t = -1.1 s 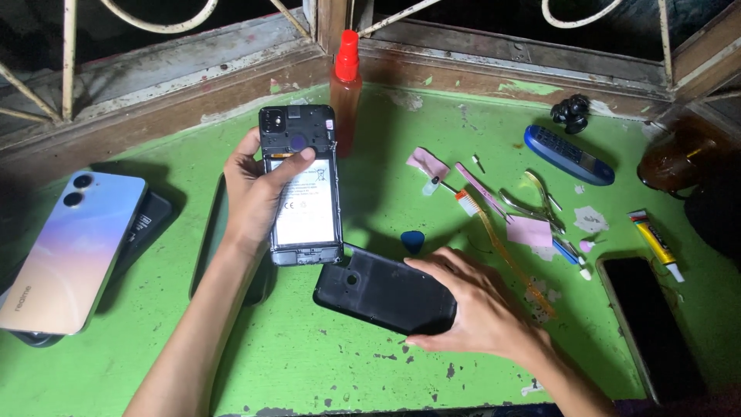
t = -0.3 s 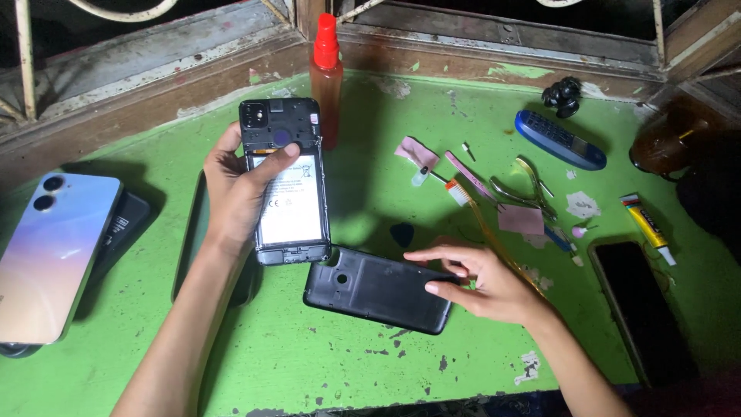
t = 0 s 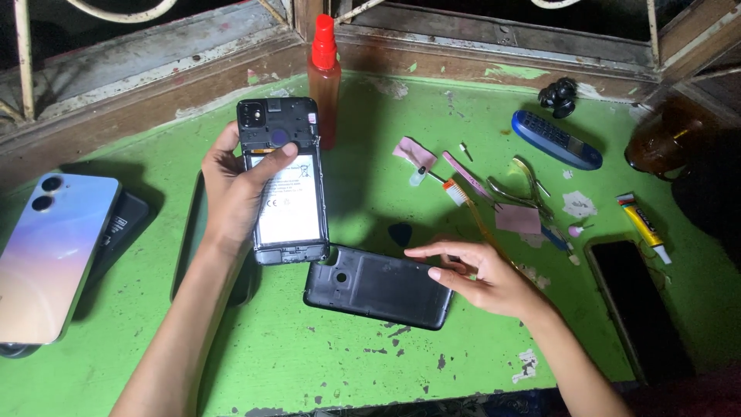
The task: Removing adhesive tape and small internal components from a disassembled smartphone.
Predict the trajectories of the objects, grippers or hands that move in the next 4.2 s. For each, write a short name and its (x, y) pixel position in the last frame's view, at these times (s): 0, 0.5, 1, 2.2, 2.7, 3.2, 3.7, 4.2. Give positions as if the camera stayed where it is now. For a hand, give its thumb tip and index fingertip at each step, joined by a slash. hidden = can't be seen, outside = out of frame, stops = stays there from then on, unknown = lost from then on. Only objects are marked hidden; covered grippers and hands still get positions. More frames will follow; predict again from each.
opened smartphone with exposed battery: (284, 182) (295, 193) (317, 219) (349, 254) (349, 253) (353, 262) (358, 259) (363, 257)
black motherboard cover plate: (277, 123) (296, 133) (336, 163) (386, 209) (382, 198) (389, 205) (392, 206) (397, 208)
small screwdriver: (439, 178) (439, 178) (440, 180) (443, 231) stops
left hand: (293, 148)/(271, 129) (315, 162)/(294, 133) (348, 197)/(338, 154) (386, 243)/(391, 199) (388, 230)/(386, 192) (392, 237)/(392, 201) (395, 239)/(395, 202) (397, 243)/(399, 203)
right hand: (428, 278)/(407, 252) (432, 289)/(415, 267) (465, 242)/(439, 205) (407, 266)/(419, 206) (392, 233)/(403, 185) (392, 238)/(409, 191) (396, 236)/(413, 189) (404, 238)/(423, 193)

